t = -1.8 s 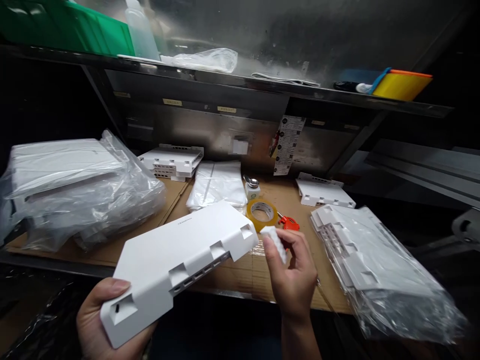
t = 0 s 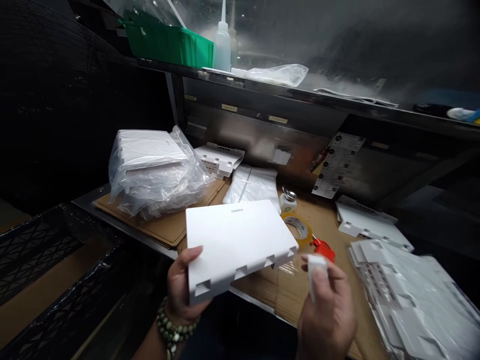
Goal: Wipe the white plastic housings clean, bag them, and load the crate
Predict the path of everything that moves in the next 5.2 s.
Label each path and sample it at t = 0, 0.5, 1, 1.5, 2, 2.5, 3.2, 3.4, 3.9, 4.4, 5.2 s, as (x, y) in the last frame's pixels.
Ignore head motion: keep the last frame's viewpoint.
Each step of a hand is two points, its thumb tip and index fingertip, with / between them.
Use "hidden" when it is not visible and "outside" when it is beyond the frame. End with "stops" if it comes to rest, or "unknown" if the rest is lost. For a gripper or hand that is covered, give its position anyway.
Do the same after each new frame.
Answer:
white plastic housing: (239, 245) (252, 254) (248, 251) (248, 246) (238, 239) (243, 252) (244, 249) (248, 251) (252, 236) (240, 237) (219, 233)
small white wiping pad: (317, 272) (319, 258) (310, 268) (264, 280) (228, 309) (319, 258) (345, 273) (347, 276) (309, 271) (227, 283) (309, 258)
left hand: (201, 246)/(210, 226) (205, 228)/(227, 222) (211, 221)/(233, 221) (205, 219)/(238, 214) (183, 227)/(220, 221) (174, 231)/(215, 233) (228, 260)/(225, 248) (231, 258)/(228, 251) (199, 236)/(212, 211) (227, 228)/(220, 210) (194, 231)/(199, 220)
right hand: (309, 267)/(305, 259) (325, 256)/(315, 250) (298, 273)/(317, 267) (261, 286)/(271, 272) (243, 307)/(246, 291) (324, 251)/(312, 250) (350, 266)/(339, 259) (355, 271)/(345, 265) (303, 278)/(300, 263) (232, 288)/(231, 275) (306, 264)/(305, 255)

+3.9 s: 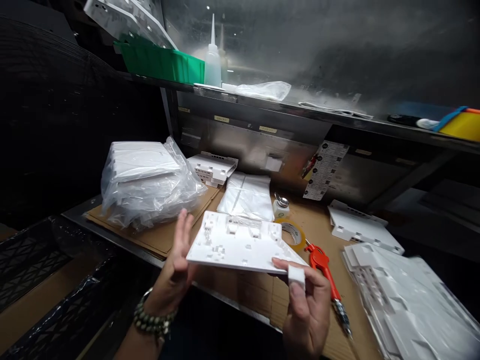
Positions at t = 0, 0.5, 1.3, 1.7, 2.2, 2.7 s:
white plastic housing: (241, 244) (232, 246) (212, 242) (209, 247) (214, 274) (231, 273)
small white wiping pad: (296, 277) (217, 292) (300, 264) (286, 269) (299, 242) (306, 241)
left hand: (188, 246)/(204, 220) (219, 237)/(213, 219) (187, 241)/(192, 229) (185, 246)/(187, 234) (181, 274)/(172, 252) (211, 272)/(196, 235)
right hand: (291, 284)/(289, 270) (223, 298)/(221, 284) (296, 271)/(295, 261) (295, 273)/(289, 262) (306, 250)/(303, 238) (305, 247)/(304, 237)

